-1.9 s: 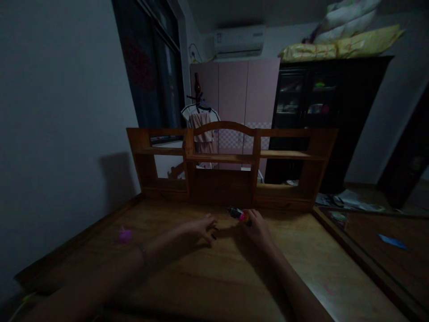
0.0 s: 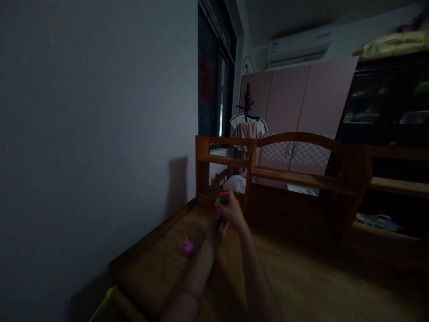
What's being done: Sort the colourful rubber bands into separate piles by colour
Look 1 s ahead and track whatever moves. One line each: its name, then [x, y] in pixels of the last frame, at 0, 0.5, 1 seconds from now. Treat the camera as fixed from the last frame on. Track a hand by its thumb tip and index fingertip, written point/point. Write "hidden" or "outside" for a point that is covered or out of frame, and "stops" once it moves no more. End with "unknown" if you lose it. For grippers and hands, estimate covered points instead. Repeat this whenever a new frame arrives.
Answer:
clear plastic bottle: [221, 207] [229, 200] [226, 201]
bunch of colourful rubber bands: [222, 202] [231, 197] [226, 198]
right hand: [219, 203]/[224, 184] [227, 196]/[231, 186] [221, 201]/[224, 189]

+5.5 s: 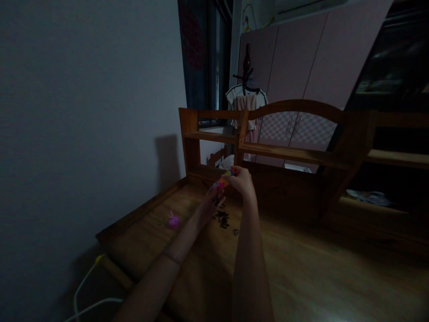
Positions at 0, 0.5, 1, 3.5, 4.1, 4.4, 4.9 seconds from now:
right hand: [223, 175]/[230, 168] [224, 174]/[228, 168] [223, 178]/[226, 172] [228, 172]/[233, 166] [226, 176]/[231, 176] [226, 179]/[230, 178] [226, 174]/[231, 168]

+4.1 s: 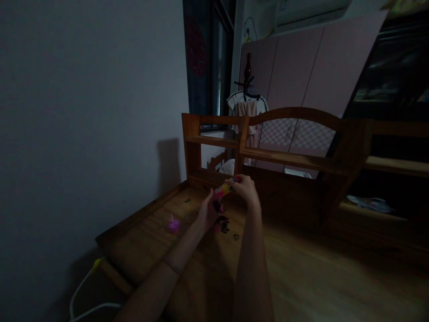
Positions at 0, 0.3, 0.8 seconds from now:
left hand: [214, 190]/[223, 192] [224, 196]/[226, 192] [218, 194]/[223, 191]

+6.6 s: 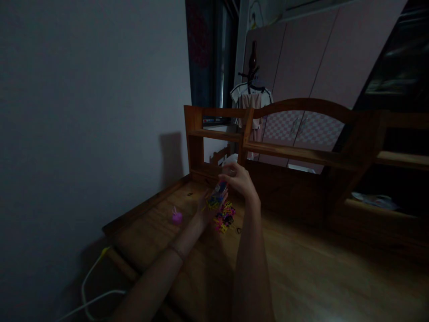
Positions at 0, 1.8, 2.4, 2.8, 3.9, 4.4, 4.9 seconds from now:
clear plastic bottle: [221, 188] [226, 181] [240, 167] [247, 164] hidden hidden [284, 240]
pink bunny-ear bottle cap: [176, 216] [176, 216] [176, 216] [176, 216] [176, 216] [176, 216] [209, 217]
bunch of colourful rubber bands: [221, 209] hidden [223, 214] [214, 215] [219, 224] stops
right hand: [221, 175]/[223, 169] [226, 169]/[229, 161] [242, 156]/[247, 151] [254, 146]/[261, 138] unknown

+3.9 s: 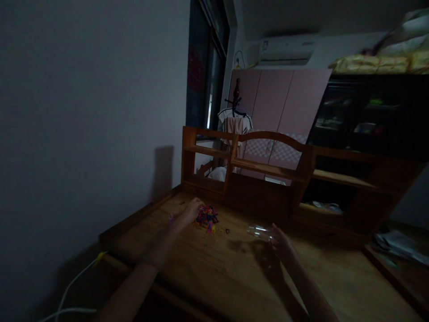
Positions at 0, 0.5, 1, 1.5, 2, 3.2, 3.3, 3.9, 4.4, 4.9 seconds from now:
clear plastic bottle: hidden hidden [273, 240] [273, 232] [274, 235] [270, 232] [270, 231] [269, 234] [269, 236] [284, 251]
pink bunny-ear bottle cap: [172, 218] [172, 218] [203, 218] [239, 218] [239, 221] [248, 217] [250, 218] [249, 224] [249, 225] [267, 238]

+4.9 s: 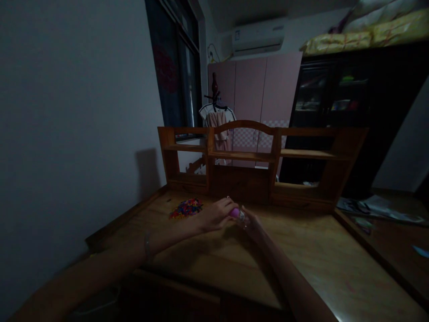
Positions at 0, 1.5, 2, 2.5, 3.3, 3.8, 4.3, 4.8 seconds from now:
clear plastic bottle: [243, 219] hidden [132, 215] stops
pink bunny-ear bottle cap: [235, 213] hidden [145, 206] stops
right hand: [242, 206]/[239, 213] [239, 209]/[233, 217] [237, 211]/[231, 220] [232, 212]/[228, 221] [188, 205]/[190, 207] [184, 207]/[187, 193] [184, 210]/[183, 205] [189, 198]/[181, 194]

